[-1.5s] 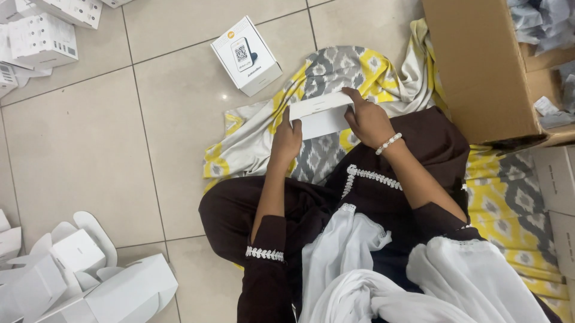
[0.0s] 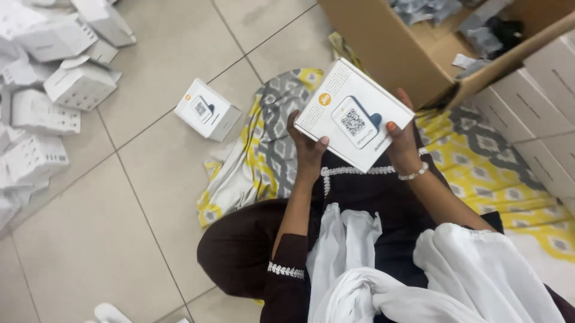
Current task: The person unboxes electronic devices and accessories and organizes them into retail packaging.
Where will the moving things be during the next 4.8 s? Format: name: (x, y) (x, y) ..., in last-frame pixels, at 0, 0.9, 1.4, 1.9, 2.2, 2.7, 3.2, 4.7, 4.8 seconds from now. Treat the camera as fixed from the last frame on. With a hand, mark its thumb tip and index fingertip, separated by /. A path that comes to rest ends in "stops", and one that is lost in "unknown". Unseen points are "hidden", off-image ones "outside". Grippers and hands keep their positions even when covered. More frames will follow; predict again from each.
white JioVoiceBox retail box: (353, 117) outside outside outside outside hidden hidden hidden hidden
white JioVoiceBox retail box: (207, 109) (207, 109) (207, 109) (207, 109) (207, 109) (207, 109) (229, 137) (299, 143) (297, 146)
left hand: (327, 138)/(295, 112) outside outside outside outside (345, 134)/(326, 117) (234, 162)/(221, 164) (290, 175)/(278, 165) (294, 176)/(281, 167)
right hand: (393, 126)/(395, 93) outside outside outside outside (381, 131)/(377, 120) (254, 148)/(254, 134) (326, 144)/(318, 138) (329, 126)/(304, 126)

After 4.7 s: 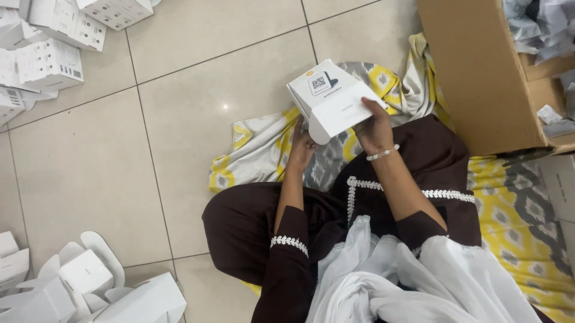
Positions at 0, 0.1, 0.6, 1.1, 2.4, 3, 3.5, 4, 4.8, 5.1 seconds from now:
white JioVoiceBox retail box: (331, 99) (329, 100) (320, 107) (327, 91) (324, 90) (324, 90) (324, 90) (324, 90) (310, 86) (311, 91)
white cardboard insert: hidden hidden (323, 114) (335, 96) (256, 129) stops
coiled black cable: hidden hidden hidden hidden hidden hidden (560, 35) (347, 101) (315, 92) (314, 94)
left hand: (311, 130)/(301, 118) (316, 132)/(304, 121) (318, 138)/(296, 128) (329, 112)/(324, 80) (531, 83)/(538, 66) (514, 79)/(514, 63) (481, 89)/(484, 60) (339, 112)/(336, 99) (317, 110)/(309, 106) (308, 105)/(309, 105)
right hand: (366, 99)/(357, 92) (379, 74)/(349, 70) (314, 83)/(317, 73) (353, 115)/(354, 95) outside (559, 81)/(569, 77) (551, 58)/(563, 45) (372, 95)/(374, 69) (323, 107)/(330, 100) (325, 98)/(326, 98)

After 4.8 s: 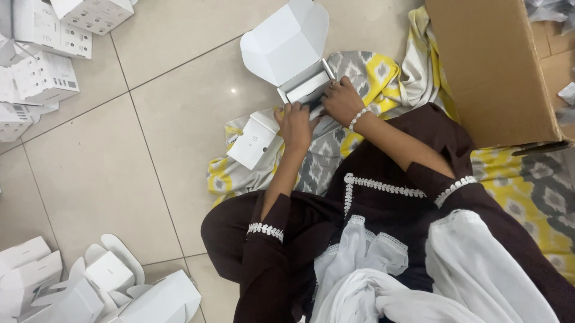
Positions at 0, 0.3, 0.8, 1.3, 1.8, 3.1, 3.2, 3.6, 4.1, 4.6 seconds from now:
white JioVoiceBox retail box: (307, 92) (309, 95) (294, 101) (294, 101) (294, 101) (294, 101) (294, 101) (294, 101) (292, 98) (290, 100)
coiled black cable: (313, 99) (312, 99) (298, 106) (298, 106) (298, 106) (298, 106) (298, 106) (298, 106) (298, 106) hidden
plastic-wrapped power adapter: hidden hidden hidden hidden outside (348, 102) (321, 104) (309, 105) (306, 117) (295, 106)
left hand: (317, 118)/(308, 114) (306, 110)/(308, 110) (400, 69)/(397, 49) (492, 7)/outside (489, 8)/outside (353, 118)/(341, 85) (328, 116)/(315, 92) (301, 111)/(294, 104) (287, 113)/(288, 112) (287, 113)/(288, 113)
right hand: (324, 113)/(330, 105) (325, 102)/(325, 101) (421, 66)/(425, 50) (498, 37)/(507, 17) (481, 7)/outside (353, 101)/(350, 85) (332, 102)/(328, 82) (313, 121)/(308, 90) (314, 128)/(306, 108) (304, 104)/(300, 95)

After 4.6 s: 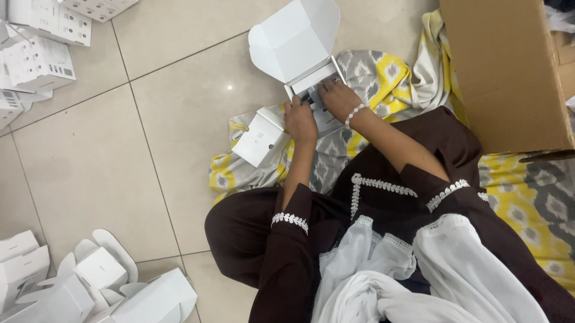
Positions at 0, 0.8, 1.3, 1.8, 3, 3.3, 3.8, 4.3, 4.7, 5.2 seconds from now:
white JioVoiceBox retail box: (315, 92) (316, 93) (315, 93) (315, 93) (321, 104) (321, 104) (321, 104) (325, 112) stops
white cardboard insert: (260, 137) (260, 137) (260, 137) (260, 137) (295, 133) (316, 116) (315, 111) (320, 107) (318, 105) (317, 102)
left hand: (308, 107)/(308, 107) (306, 109)/(306, 111) (307, 110)/(306, 111) (310, 112)/(305, 105) (299, 160)/(275, 96) (300, 155)/(285, 97) (303, 137)/(285, 91) (308, 135)/(290, 93) (306, 132)/(292, 93) (304, 127)/(291, 89)
right hand: (327, 98)/(323, 89) (329, 100)/(321, 88) (324, 101)/(318, 92) (323, 101)/(319, 92) (319, 151)/(294, 103) (349, 133)/(336, 83) (347, 124)/(333, 75) (352, 115)/(330, 76) (352, 113)/(332, 76) (347, 112)/(335, 72)

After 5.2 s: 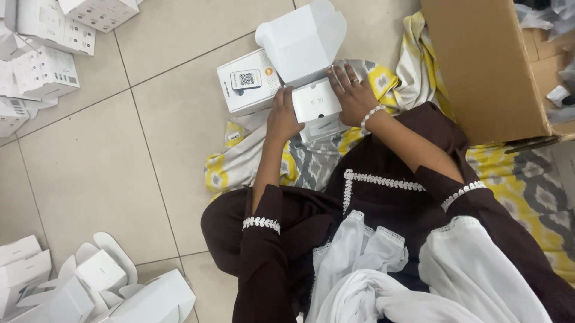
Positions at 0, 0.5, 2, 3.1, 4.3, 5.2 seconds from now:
white JioVoiceBox retail box: (319, 106) (322, 103) (320, 101) (317, 106) (305, 110) (313, 94)
left hand: (303, 126)/(290, 88) (312, 114)/(283, 76) (300, 111)/(296, 104) (315, 154)/(295, 115) (278, 112)/(278, 91) (308, 136)/(263, 106)
right hand: (345, 110)/(332, 70) (335, 109)/(338, 63) (342, 99)/(335, 84) (357, 139)/(335, 103) (335, 103)/(321, 78) (342, 106)/(342, 90)

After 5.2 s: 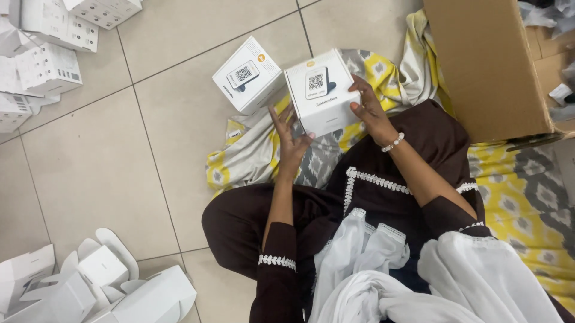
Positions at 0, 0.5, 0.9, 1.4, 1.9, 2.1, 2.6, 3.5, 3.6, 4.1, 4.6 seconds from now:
white JioVoiceBox retail box: (323, 92) (372, 92) outside outside outside outside outside outside stops
left hand: (317, 133)/(273, 105) (351, 136)/(330, 91) (488, 208)/(483, 166) outside outside outside outside outside outside outside outside
right hand: (350, 105)/(349, 90) (402, 112)/(402, 80) (574, 209)/(560, 164) outside outside outside outside outside outside outside outside

